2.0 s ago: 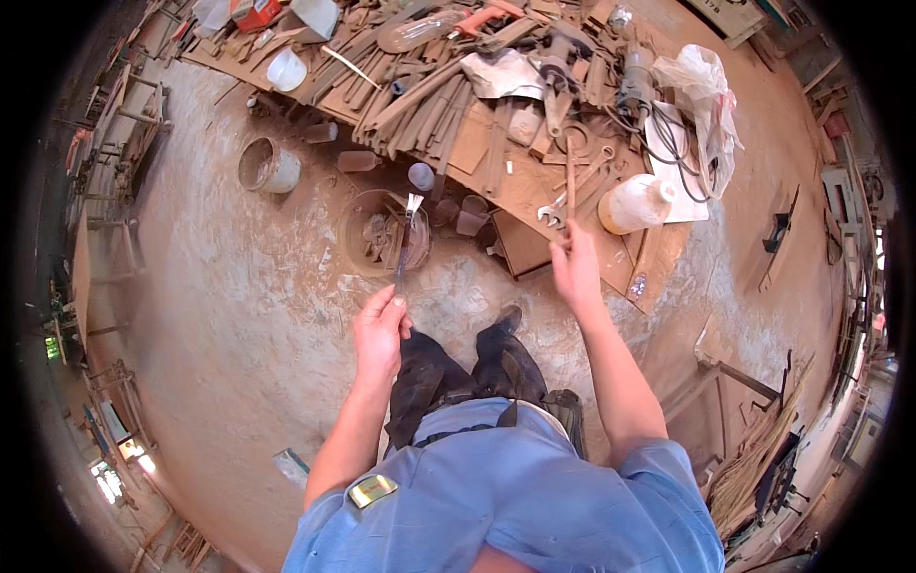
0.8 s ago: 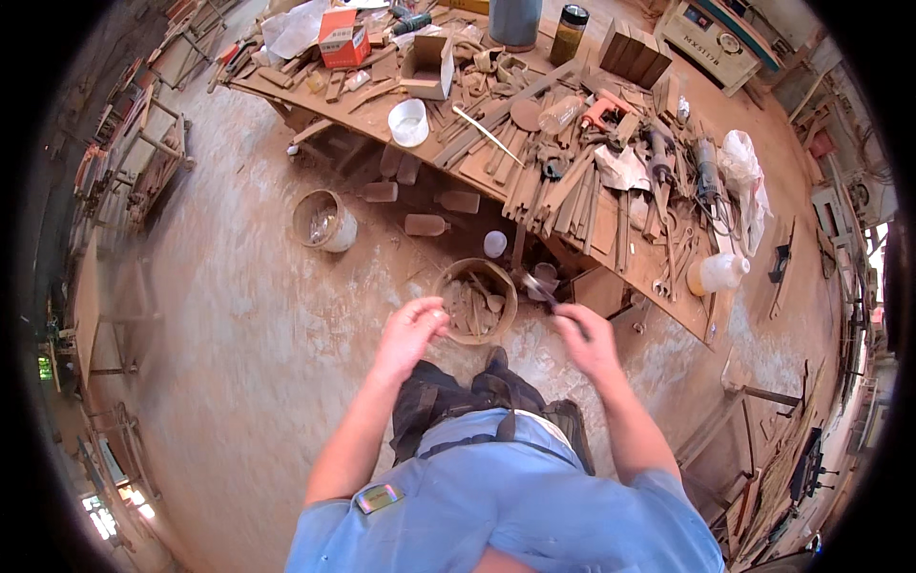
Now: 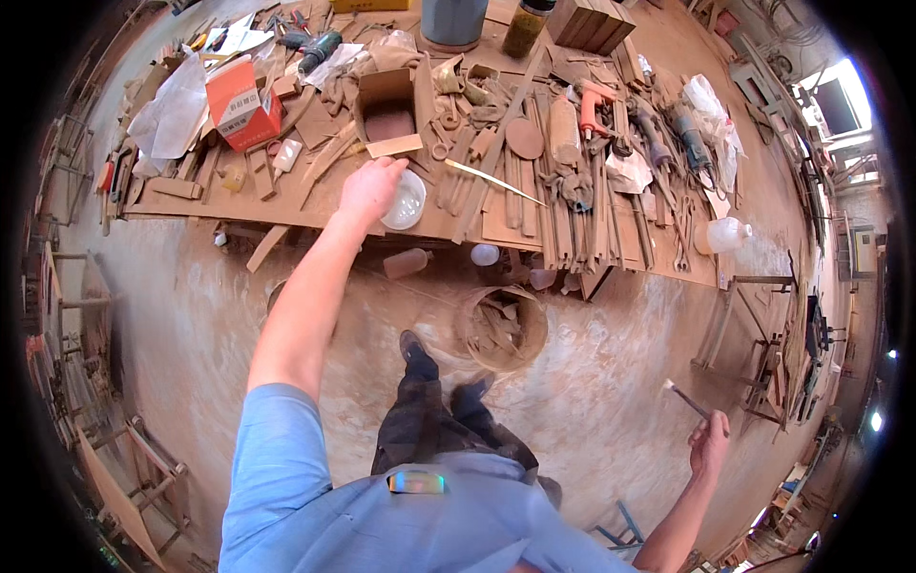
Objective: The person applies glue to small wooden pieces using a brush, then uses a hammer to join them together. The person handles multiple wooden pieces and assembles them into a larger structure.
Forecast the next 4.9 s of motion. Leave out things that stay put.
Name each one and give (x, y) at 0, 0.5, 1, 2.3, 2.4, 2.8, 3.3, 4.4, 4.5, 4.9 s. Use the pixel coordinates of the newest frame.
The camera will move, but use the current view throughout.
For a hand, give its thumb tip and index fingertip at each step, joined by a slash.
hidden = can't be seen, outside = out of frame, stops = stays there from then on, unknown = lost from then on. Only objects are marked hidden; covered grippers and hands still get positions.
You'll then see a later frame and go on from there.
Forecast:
thin black-handled brush: (691, 403) (624, 408) (621, 434) (493, 306) (521, 330) (517, 335) (495, 334) (488, 328) stops
small yellowish squeeze bottle: (233, 178) (233, 178) (233, 178) (328, 225) (342, 230) (363, 245) (371, 259) stops
left hand: (393, 178)/(401, 162) (329, 290)/(328, 280) (242, 229)/(229, 220) (327, 231)/(331, 216) (342, 238)/(347, 224) (367, 244)/(372, 237) (373, 253)/(381, 251) (373, 244)/(379, 248) stops
right hand: (718, 413)/(711, 419) (637, 412)/(629, 415) (629, 424)/(626, 432) (538, 320)/(526, 317) (535, 337)/(534, 340) (529, 344)/(527, 342) (507, 345)/(504, 341) (500, 334)/(496, 334) stops

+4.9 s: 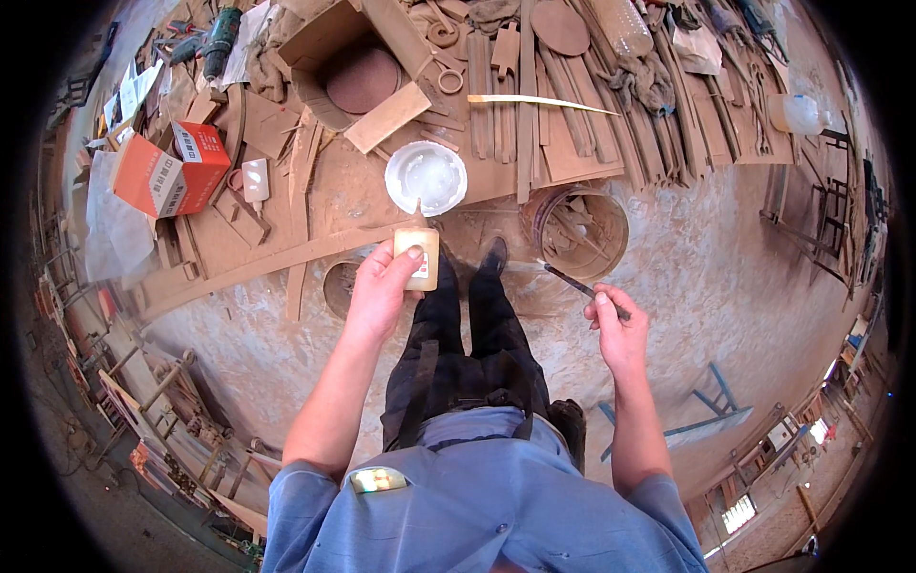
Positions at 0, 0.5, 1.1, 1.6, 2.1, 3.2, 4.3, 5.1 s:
thin black-handled brush: (582, 288) (583, 288) (582, 287) (581, 286) (580, 285) (582, 285) (457, 204) (441, 202)
small yellowish squeeze bottle: (417, 258) (417, 258) (415, 256) (414, 255) (413, 255) (374, 262) (208, 241) (206, 250)
left hand: (415, 248)/(424, 246) (416, 249)/(424, 246) (414, 248)/(423, 245) (414, 246)/(422, 248) (413, 247)/(421, 247) (378, 271)/(373, 245) (229, 236)/(218, 237) (229, 259)/(211, 259)
right hand: (599, 295)/(593, 290) (599, 294)/(591, 289) (598, 291)/(591, 287) (596, 291)/(590, 286) (595, 290)/(588, 285) (626, 306)/(613, 290) (467, 191)/(473, 184) (454, 193)/(458, 190)

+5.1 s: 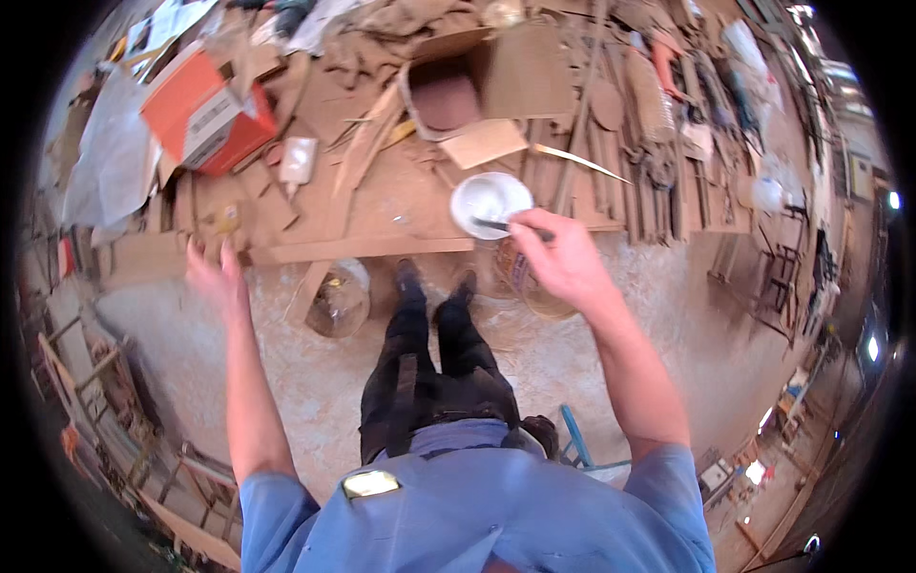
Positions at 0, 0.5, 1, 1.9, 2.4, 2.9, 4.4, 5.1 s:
thin black-handled brush: (507, 228) (514, 237) (533, 233) (322, 478) (255, 520) (177, 504) (59, 404) (53, 390)
white plastic glue cup: (491, 205) (498, 206) (502, 216) (331, 457) (253, 508) (190, 502) (67, 409) (57, 393)
left hand: (234, 238)/(212, 233) (471, 202)/(489, 175) (488, 194)/(486, 188) (314, 457)/(315, 461) (252, 507)/(254, 509) (197, 506)/(198, 507) (72, 416)/(71, 414) (63, 399)/(62, 398)
right hand: (524, 223)/(520, 221) (528, 239)/(526, 232) (534, 242)/(534, 232) (333, 486)/(332, 473) (247, 521)/(248, 512) (178, 508)/(179, 501) (59, 407)/(60, 404) (51, 389)/(53, 387)

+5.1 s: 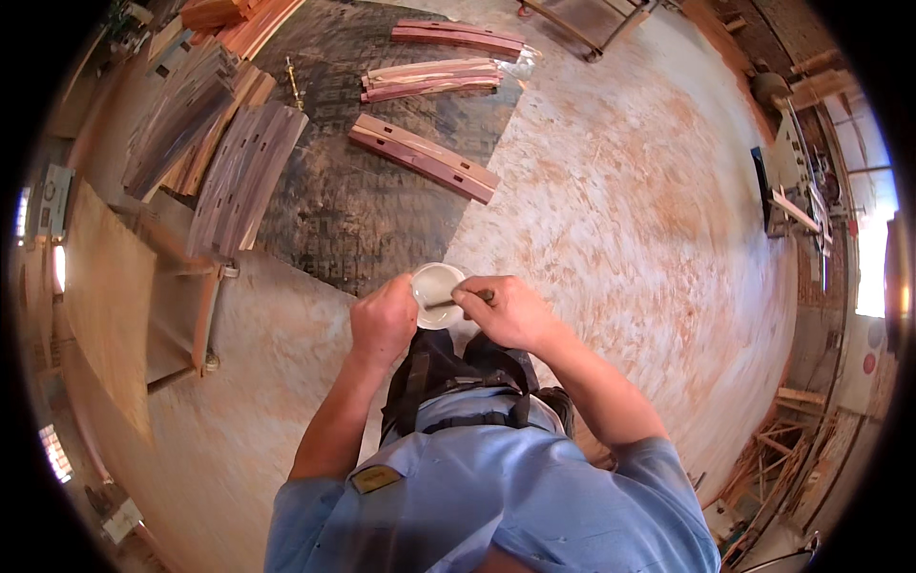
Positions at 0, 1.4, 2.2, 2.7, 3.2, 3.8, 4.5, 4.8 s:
thin black-handled brush: (455, 301) (414, 204) (400, 187) (399, 194) (384, 196) (393, 199) (387, 177) (417, 154)
white plastic glue cup: (437, 295) (390, 222) stops
dark reddish mortised wood rail: (419, 165) (419, 165) (399, 159) (461, 202) (466, 233) (480, 240) stops
left hand: (407, 292)/(408, 279) (368, 254)/(352, 251) (479, 205)/(465, 216) (509, 237)/(507, 237) (539, 279)/(517, 289) (533, 297)/(541, 283) (533, 295)/(534, 289) (531, 295)/(531, 292)
right hand: (465, 291)/(461, 289) (420, 212)/(413, 210) (406, 186)/(399, 188) (404, 191)/(397, 193) (382, 186)/(383, 191) (373, 184)/(382, 188) (372, 145)/(379, 157) (397, 116)/(409, 127)

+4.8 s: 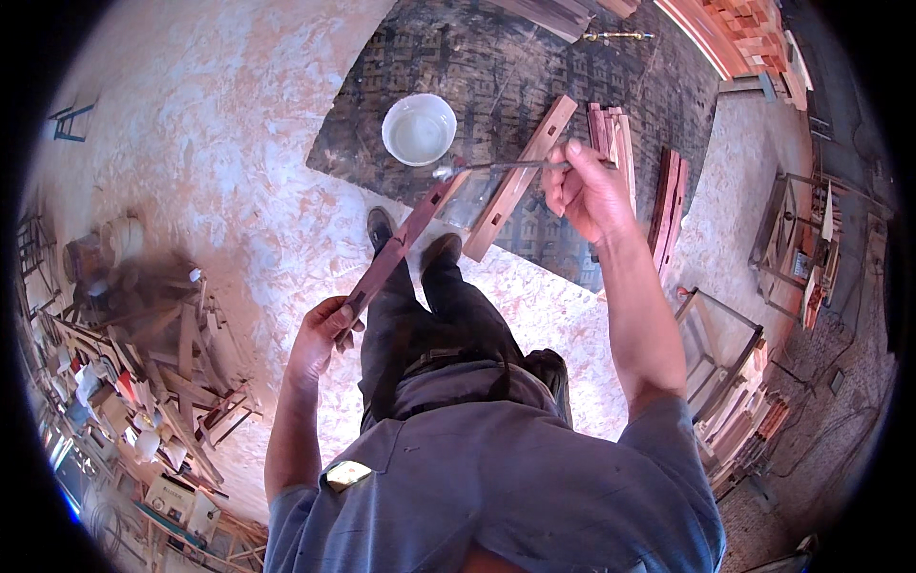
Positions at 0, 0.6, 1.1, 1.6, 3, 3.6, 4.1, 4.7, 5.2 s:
thin black-handled brush: (515, 165) (497, 189) (496, 188) (490, 199) (488, 150) (466, 126) (478, 125) (376, 225) (357, 268)
dark reddish mortised wood rail: (401, 244) (405, 241) (407, 240) (408, 240) (366, 303) (279, 214) (275, 192) (307, 182) (319, 184)
left hand: (348, 307)/(357, 304) (348, 307)/(355, 306) (353, 307)/(357, 304) (360, 313)/(357, 302) (320, 363)/(330, 354) (289, 319)/(301, 297) (294, 290)/(306, 271) (323, 293)/(326, 264) (335, 294)/(330, 262)
right hand: (569, 141)/(553, 155) (528, 167)/(519, 179) (517, 169)/(512, 181) (494, 195)/(492, 199) (512, 150)/(504, 148) (483, 112)/(477, 125) (530, 91)/(512, 113) (404, 196)/(399, 207) (367, 269)/(363, 265)

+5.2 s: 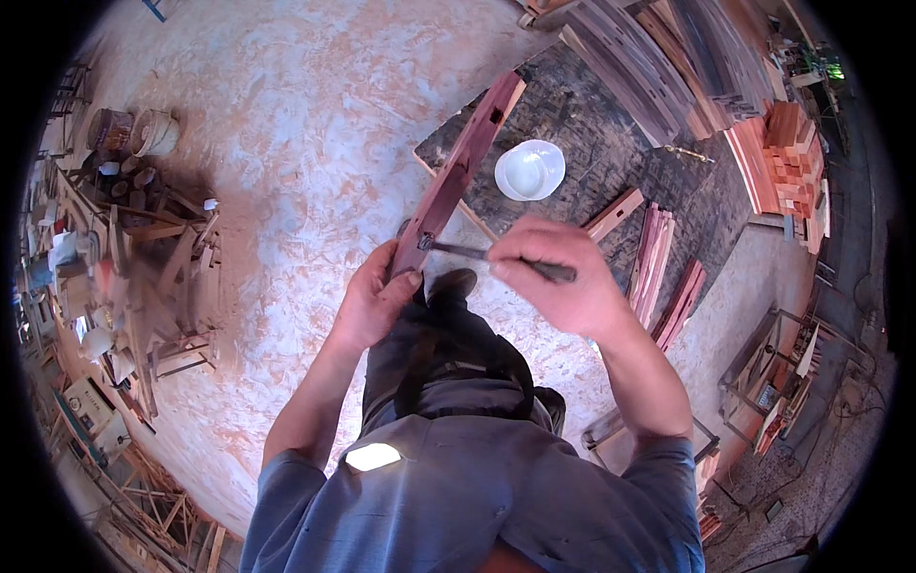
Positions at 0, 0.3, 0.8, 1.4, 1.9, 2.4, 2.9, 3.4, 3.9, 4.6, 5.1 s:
thin black-handled brush: (494, 256) (511, 239) (517, 238) (580, 204) (656, 244) (679, 275) (604, 226) (558, 184) (558, 176) (597, 240) (593, 243)
dark reddish mortised wood rail: (457, 173) (448, 170) (449, 160) (448, 143) (474, 140) stops
light brown mortised wood rail: (601, 225) (601, 225) (601, 225) (601, 225) (601, 225) (601, 225) (634, 233) (586, 249) (556, 236) (545, 237) (545, 239)
left hand: (417, 275)/(413, 246) (413, 265)/(417, 247) (412, 254)/(417, 249) (403, 226)/(410, 218) (414, 205)/(420, 199) (423, 235)/(421, 218) (529, 280)/(522, 262) (473, 302)/(473, 272) (452, 304)/(447, 265) (432, 304)/(436, 277) (435, 306)/(432, 279)
right hand: (503, 260)/(500, 256) (536, 249)/(529, 244) (542, 247)/(533, 244) (632, 221)/(616, 221) (713, 282)/(691, 273) (722, 317)/(706, 307) (617, 239)/(610, 232) (555, 184)/(557, 178) (582, 164)/(562, 176) (639, 234)/(627, 243) (620, 236)/(609, 245)

